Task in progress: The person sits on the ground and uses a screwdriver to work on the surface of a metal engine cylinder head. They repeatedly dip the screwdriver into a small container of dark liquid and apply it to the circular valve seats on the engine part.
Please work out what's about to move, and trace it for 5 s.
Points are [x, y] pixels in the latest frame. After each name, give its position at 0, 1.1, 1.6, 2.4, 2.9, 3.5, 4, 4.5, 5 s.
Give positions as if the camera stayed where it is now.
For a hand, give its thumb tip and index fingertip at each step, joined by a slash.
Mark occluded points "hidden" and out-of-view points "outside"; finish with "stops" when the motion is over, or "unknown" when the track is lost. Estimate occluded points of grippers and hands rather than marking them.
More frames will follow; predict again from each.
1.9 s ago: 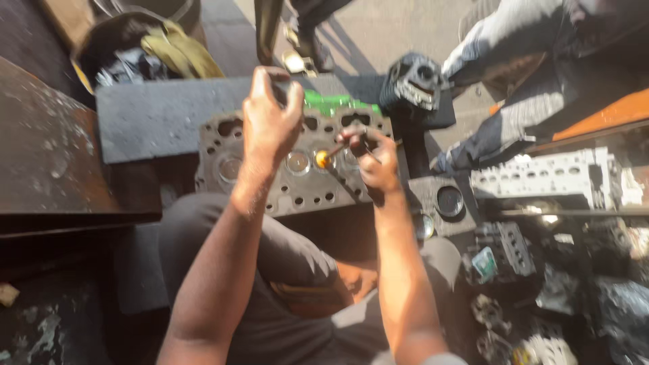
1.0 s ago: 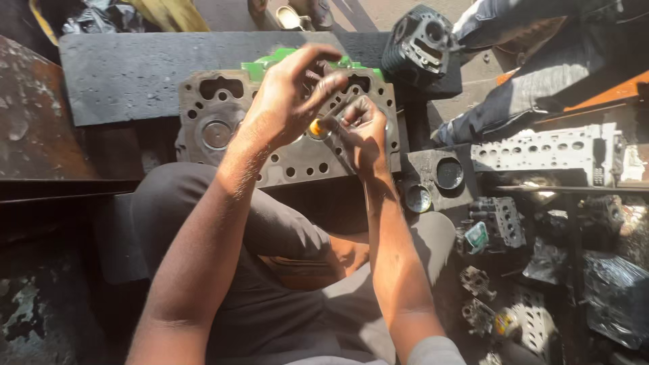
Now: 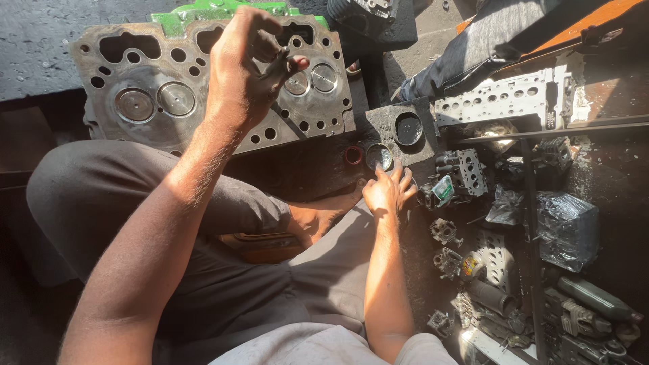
valve lapping stick with orange suction cup: [284, 57] hidden hidden hidden hidden hidden hidden [271, 67] [281, 65]
left hand: [303, 57]/[272, 36] [291, 54]/[281, 44] [295, 59]/[295, 44] [298, 55]/[297, 41] [294, 57]/[284, 40] [294, 58]/[301, 45] [294, 59]/[283, 47] [268, 7]/outside outside
right hand: [373, 182]/[376, 167] [281, 133]/[284, 88] [280, 140]/[272, 109] [281, 137]/[268, 110] [304, 134]/[295, 86] [284, 133]/[269, 98] [288, 179]/[282, 169] [277, 186]/[284, 181] [288, 46]/[284, 33]

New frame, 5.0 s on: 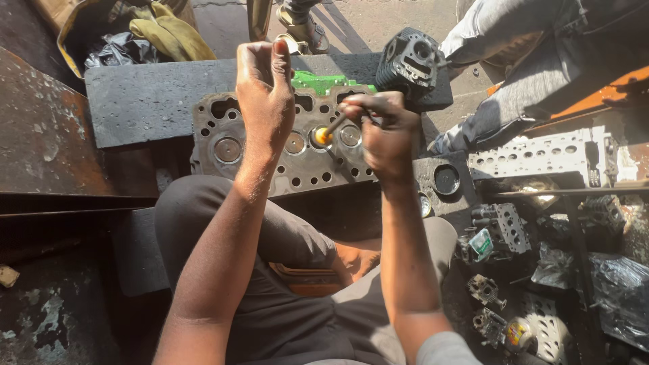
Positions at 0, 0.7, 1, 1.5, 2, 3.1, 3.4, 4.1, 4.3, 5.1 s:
valve lapping stick with orange suction cup: [339, 122] [342, 124] [337, 128] [335, 126] [341, 126] [330, 134] [327, 136] [324, 136] [323, 136] [330, 130]
left hand: [281, 45]/[280, 58] [278, 45]/[279, 58] [273, 48]/[280, 62] [276, 55]/[281, 67] [268, 52]/[272, 62] [343, 68]/[348, 40] [375, 161]/[363, 105] [349, 95]/[342, 66] [355, 142]/[332, 91] [213, 57]/[219, 51]
right hand: [347, 108]/[344, 98] [345, 121]/[346, 110] [349, 117]/[342, 115] [345, 134]/[346, 105] [338, 116]/[332, 116] [337, 107]/[337, 81] [358, 95]/[362, 73] [337, 121]/[347, 98] [333, 99]/[372, 72] [348, 149]/[331, 131]

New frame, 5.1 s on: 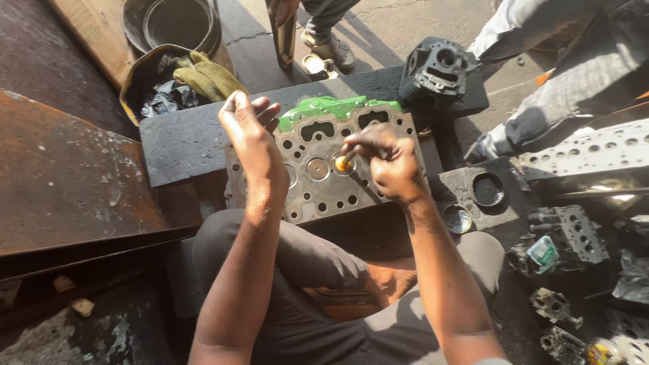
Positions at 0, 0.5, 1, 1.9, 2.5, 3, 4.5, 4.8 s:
left hand: [240, 99]/[246, 91] [258, 97]/[266, 96] [265, 96]/[274, 94] [283, 95]/[288, 96] [292, 97]/[296, 97] [298, 95]/[303, 97] [299, 94]/[306, 99] [302, 91]/[307, 96]
right hand: [375, 168]/[356, 153] [366, 149]/[360, 146] [364, 143]/[358, 136] [372, 147]/[363, 133] [350, 150]/[358, 136] [360, 138]/[349, 135] [356, 146]/[363, 136] [368, 142]/[357, 134]

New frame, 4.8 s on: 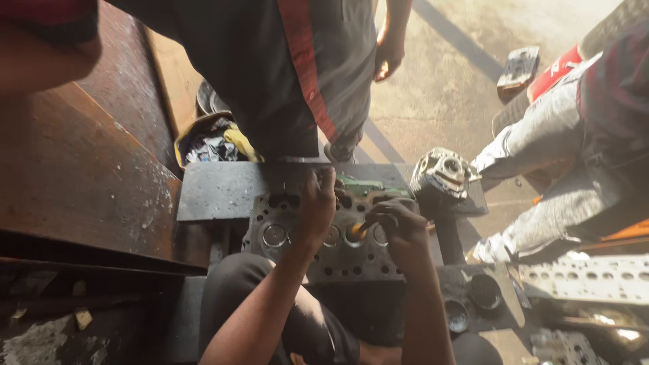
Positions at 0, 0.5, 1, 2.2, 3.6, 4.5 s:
left hand: [329, 167]/[331, 172] [367, 202]/[368, 194] [379, 218]/[373, 212] [367, 214]/[352, 209] [376, 216]/[362, 209] [329, 152]/[324, 153]
right hand: [376, 222]/[368, 213] [373, 221]/[376, 207] [384, 285]/[384, 286] [332, 323]/[342, 324] [338, 318]/[349, 318] [372, 218]/[368, 209]

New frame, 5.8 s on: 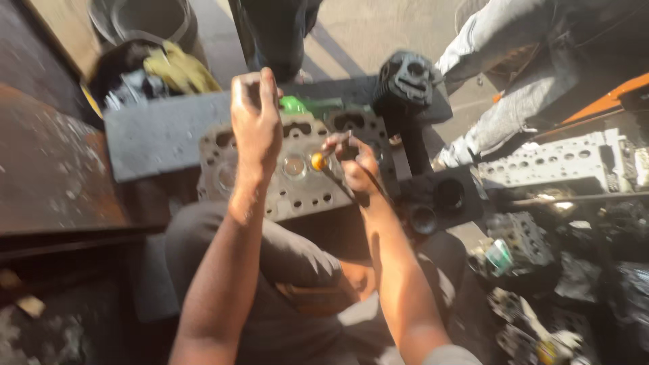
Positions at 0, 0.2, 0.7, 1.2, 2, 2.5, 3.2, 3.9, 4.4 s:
valve lapping stick with orange suction cup: [331, 151] [327, 151] [322, 147] hidden hidden [334, 147] [337, 151] [341, 141] [341, 147]
left hand: [268, 71]/[269, 82] [269, 77]/[271, 85] [269, 84]/[271, 90] [335, 98]/[336, 69] [351, 142]/[340, 106] [231, 74]/[243, 74] [226, 68]/[238, 69] [228, 70]/[240, 71] [229, 73]/[239, 73]
right hand: [333, 148]/[330, 143] [318, 145]/[334, 137] [328, 96]/[328, 122] [336, 124]/[318, 124] [342, 104]/[340, 93] [349, 140]/[335, 135] [331, 147]/[349, 150] [353, 135]/[347, 134] [332, 146]/[334, 138]

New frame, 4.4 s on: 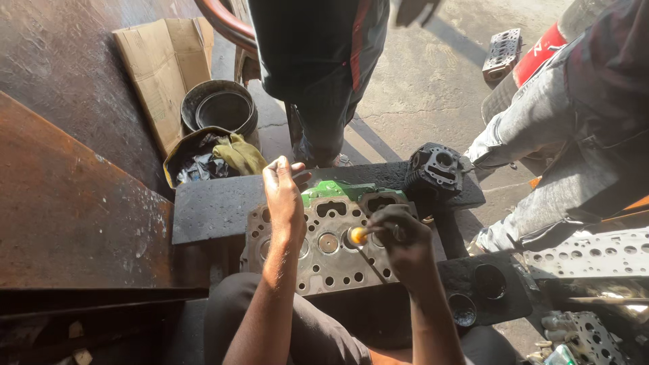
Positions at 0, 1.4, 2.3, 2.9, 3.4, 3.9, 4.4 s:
valve lapping stick with orange suction cup: [374, 229] [440, 337] [446, 334] [435, 329] stops
dark cloth rag: hidden hidden [355, 251] [353, 219] [350, 220] [353, 224] [347, 221]
left hand: [281, 162]/[288, 161] [347, 315]/[339, 308] [341, 212]/[330, 202] [390, 261]/[369, 226] [395, 264]/[363, 227] [397, 267]/[368, 228] [385, 260]/[363, 226]
right hand: [366, 228]/[368, 221] [450, 290]/[434, 297] [463, 288]/[450, 291] [453, 281]/[437, 284] stops

